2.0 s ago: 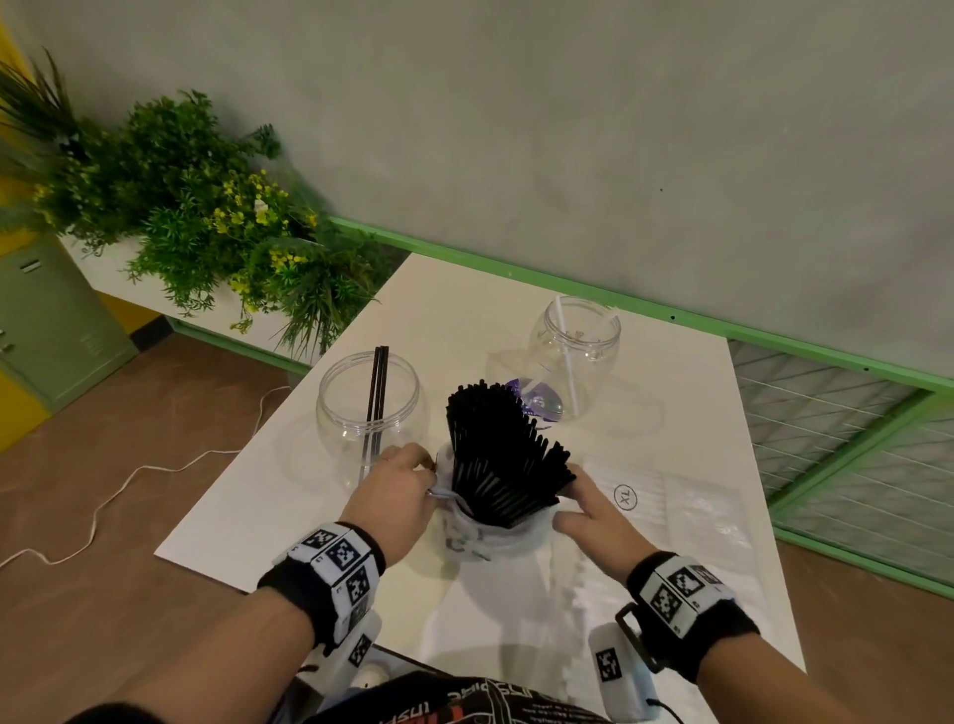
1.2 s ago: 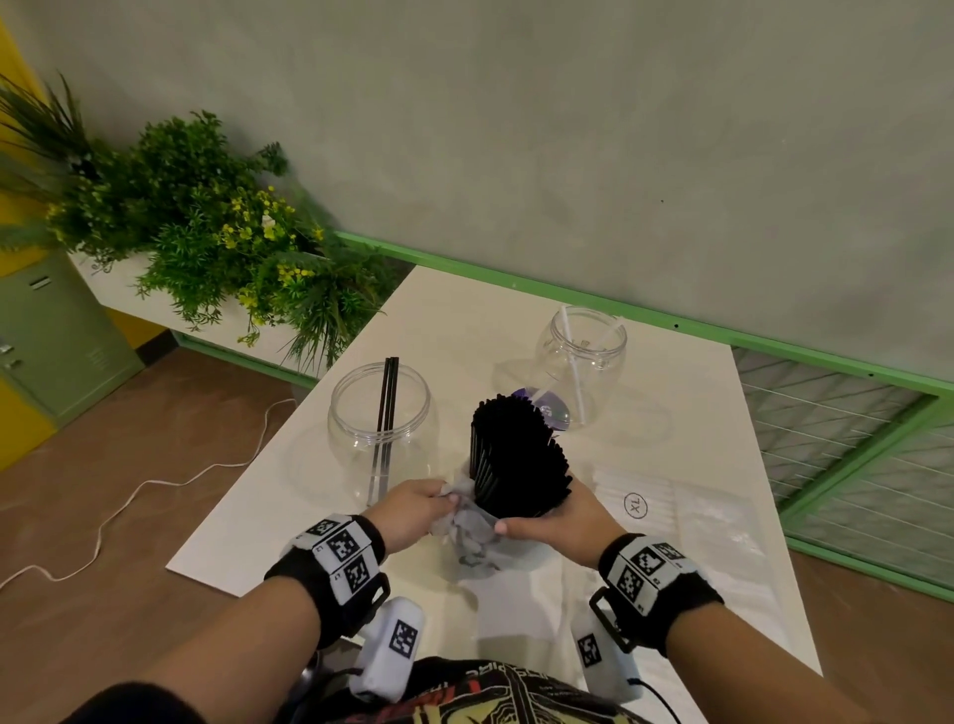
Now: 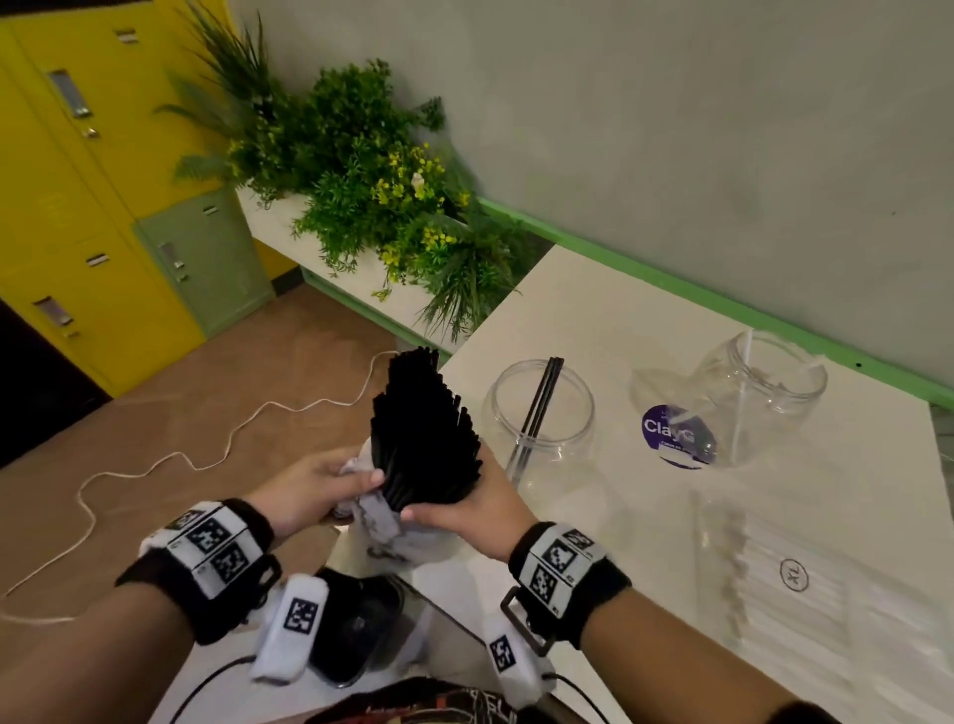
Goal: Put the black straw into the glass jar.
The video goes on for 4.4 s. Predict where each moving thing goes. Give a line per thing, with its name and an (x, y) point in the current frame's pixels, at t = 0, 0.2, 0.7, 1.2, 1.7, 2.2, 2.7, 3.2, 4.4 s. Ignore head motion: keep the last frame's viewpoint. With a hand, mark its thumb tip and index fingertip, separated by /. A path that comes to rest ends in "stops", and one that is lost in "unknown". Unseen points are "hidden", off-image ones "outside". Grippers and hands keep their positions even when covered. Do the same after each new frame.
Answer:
plastic bag of black straws: (417, 463) (412, 424) (404, 416) (404, 427) (397, 439) (411, 448) (414, 446) (424, 444) (408, 451)
bunch of black straws: hidden hidden hidden (455, 425) (456, 419) (493, 385) (545, 344) (548, 415) (528, 403)
left hand: (402, 486)/(390, 487) (391, 432)/(397, 421) (374, 424)/(391, 415) (388, 457)/(392, 429) (379, 458)/(357, 449) (366, 452)/(337, 456) (363, 448)/(337, 453) (369, 453)/(342, 455) (365, 457)/(375, 463)
right hand: (400, 513)/(435, 445) (393, 457)/(428, 398) (370, 435)/(418, 382) (390, 442)/(431, 410) (406, 417)/(425, 406) (482, 324)/(480, 336) (553, 269)/(556, 269) (553, 352)/(574, 347) (396, 464)/(428, 424)

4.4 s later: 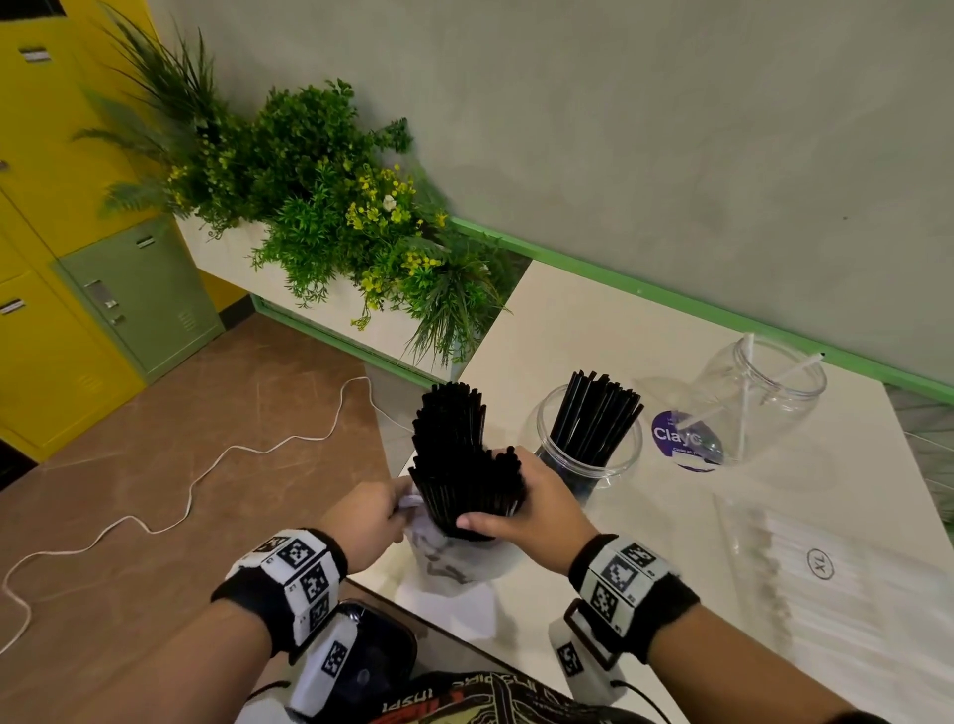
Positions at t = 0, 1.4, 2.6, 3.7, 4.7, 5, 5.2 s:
plastic bag of black straws: (458, 500) (479, 505) (479, 506) (480, 508) (470, 513) (450, 511) (454, 496)
bunch of black straws: (480, 485) (567, 428) (623, 390) (583, 432) hidden hidden hidden
left hand: (405, 511)/(420, 517) (435, 509)/(399, 515) (436, 512)/(396, 515) (432, 518)/(394, 523) (419, 520)/(375, 529) (410, 515)/(394, 530) (416, 500)/(409, 504)
right hand: (457, 520)/(475, 468) (535, 409)/(532, 421) (605, 341)/(608, 347) (579, 382)/(577, 353) (478, 543)/(532, 418) (423, 528)/(448, 439) (432, 514)/(451, 441)

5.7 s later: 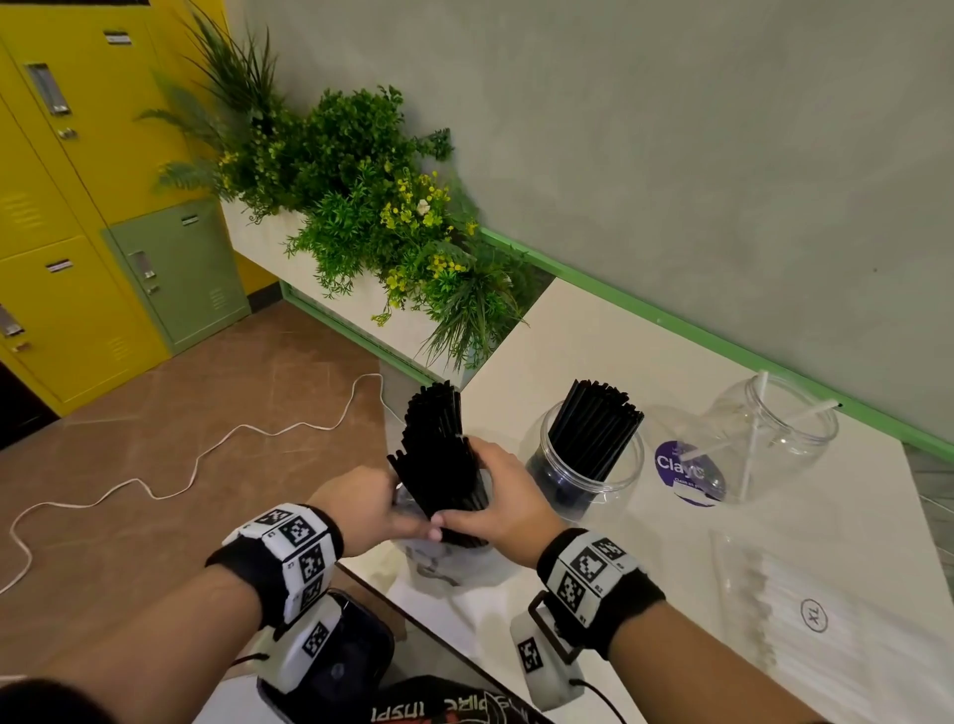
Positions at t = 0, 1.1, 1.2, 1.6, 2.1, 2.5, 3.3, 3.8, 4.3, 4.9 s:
plastic bag of black straws: (444, 505) (458, 511) (461, 511) (467, 511) (467, 506) (466, 504) (468, 508) (467, 514) (473, 517) (455, 521)
bunch of black straws: (447, 481) (567, 414) (585, 403) (667, 370) (588, 430) hidden hidden hidden hidden hidden
left hand: (448, 535)/(414, 499) (431, 531)/(390, 502) (429, 533)/(380, 507) (436, 527)/(393, 502) (429, 518)/(389, 495) (427, 514)/(394, 485) (425, 508)/(406, 480) (421, 514)/(402, 494) (421, 513)/(410, 498) (406, 519)/(384, 524)
right hand: (423, 515)/(445, 446) (573, 354)/(574, 356) (596, 341)/(593, 343) (691, 302)/(688, 306) (581, 395)/(616, 364) (580, 396)/(576, 336) (554, 392)/(562, 402) (609, 380)/(609, 349) (570, 394)/(578, 386) (454, 487)/(530, 391)

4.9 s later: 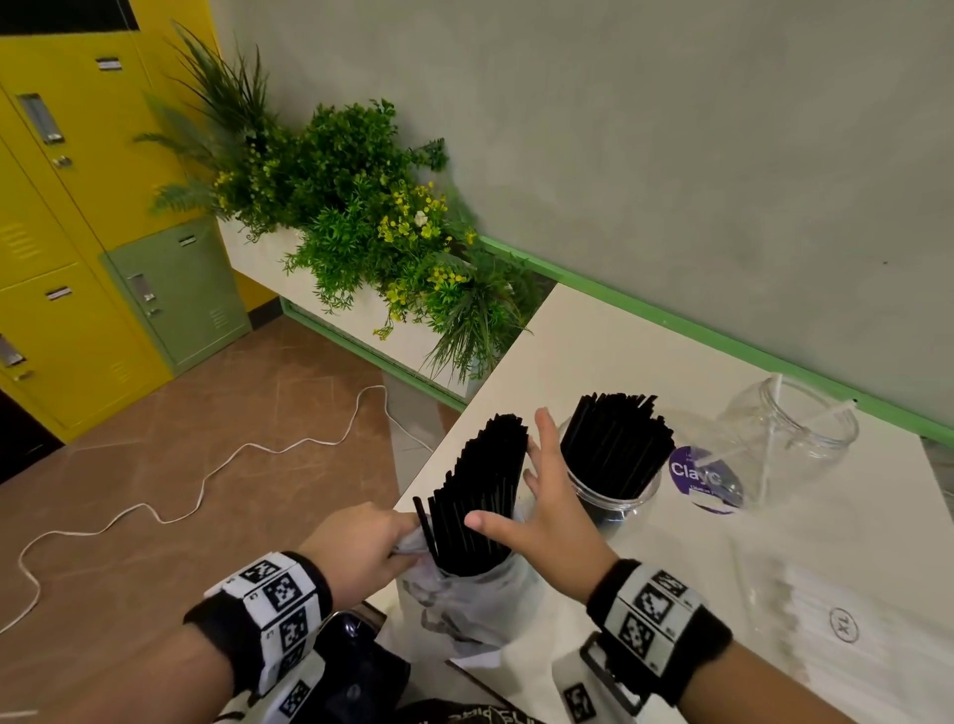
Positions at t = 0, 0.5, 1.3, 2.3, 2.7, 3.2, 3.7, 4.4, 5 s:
plastic bag of black straws: (470, 548) (484, 516) (481, 528) (488, 531) (488, 533) (488, 535) (492, 542) (494, 542) (477, 551)
bunch of black straws: hidden hidden (516, 503) (682, 387) (666, 409) (617, 447) hidden hidden hidden
left hand: (419, 547)/(397, 556) (468, 539)/(458, 481) (461, 551)/(402, 538) (443, 528)/(420, 518) (444, 531)/(420, 518) (440, 533)/(418, 518) (444, 541)/(421, 534) (448, 539)/(430, 529) (432, 552)/(429, 538)
right hand: (467, 516)/(540, 409) (466, 523)/(495, 445) (483, 518)/(493, 493) (702, 334)/(773, 277) (640, 386)/(690, 348) (601, 396)/(601, 365) (596, 422)/(596, 404) (633, 426)/(613, 402) (524, 407)/(545, 378)

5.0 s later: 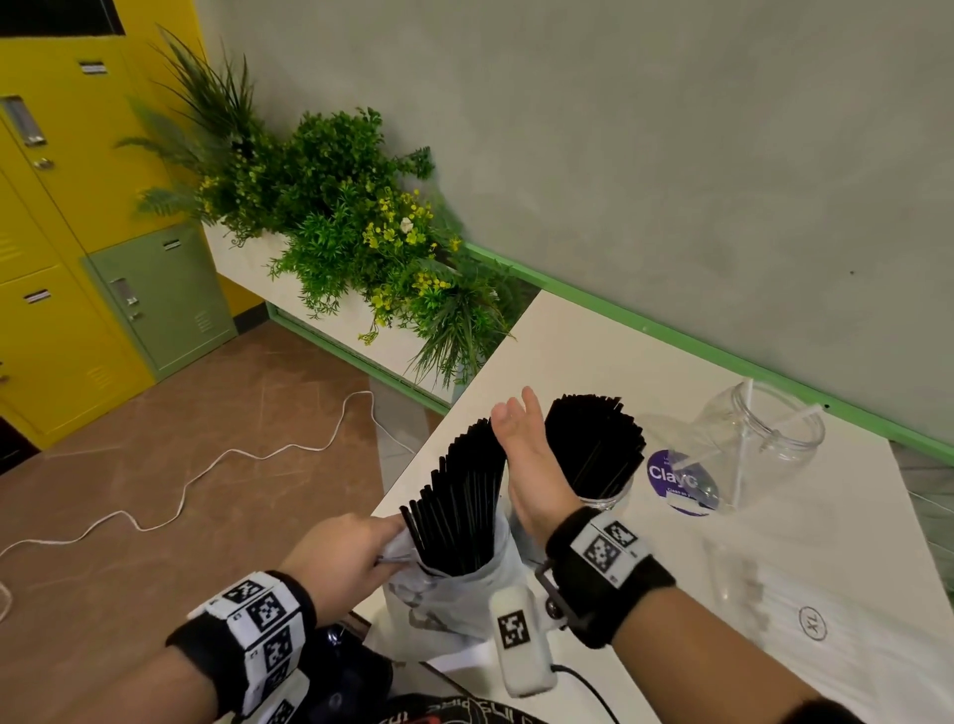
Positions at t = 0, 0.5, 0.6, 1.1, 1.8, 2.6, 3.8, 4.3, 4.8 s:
plastic bag of black straws: (453, 552) (458, 546) (458, 544) (463, 534) (467, 535) (466, 535) (461, 550) stops
bunch of black straws: hidden hidden hidden hidden hidden hidden (510, 501) (552, 468) (610, 415)
left hand: (408, 553)/(405, 540) (437, 538)/(442, 487) (436, 535)/(438, 494) (433, 533)/(436, 504) (433, 528)/(425, 517) (432, 527)/(427, 505) (431, 544)/(439, 517) (432, 540)/(441, 507) (429, 533)/(441, 503)
right hand: (496, 409)/(520, 381) (426, 443)/(425, 456) (439, 439)/(435, 436) (563, 423)/(579, 372) (558, 411)/(576, 389) (556, 399)/(565, 395) (467, 511)/(484, 480) (549, 409)/(567, 393) (640, 337)/(689, 296)

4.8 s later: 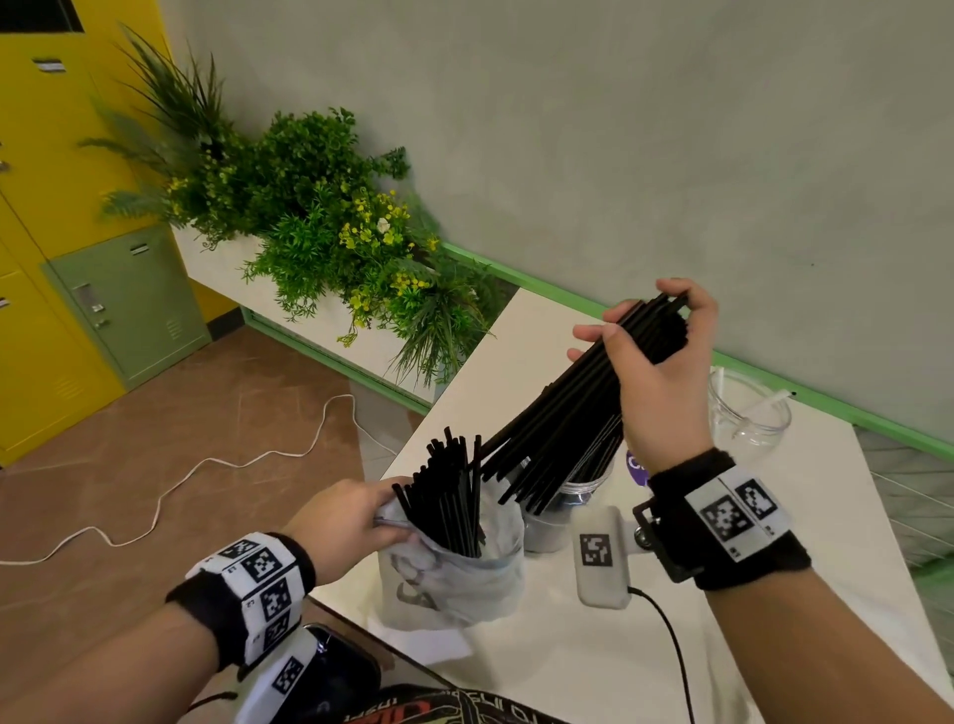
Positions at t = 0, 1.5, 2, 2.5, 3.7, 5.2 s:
bunch of black straws: (586, 403) (559, 449) hidden hidden hidden hidden
left hand: (413, 529)/(424, 498) (417, 534)/(426, 491) (416, 530)/(432, 493) (413, 528)/(430, 492) (413, 525)/(431, 500) (435, 542)/(438, 496)
right hand: (612, 327)/(657, 285) (557, 407)/(549, 394) (535, 429)/(528, 412) (559, 440)/(541, 409) (550, 377)/(561, 371) (485, 466)/(500, 469)

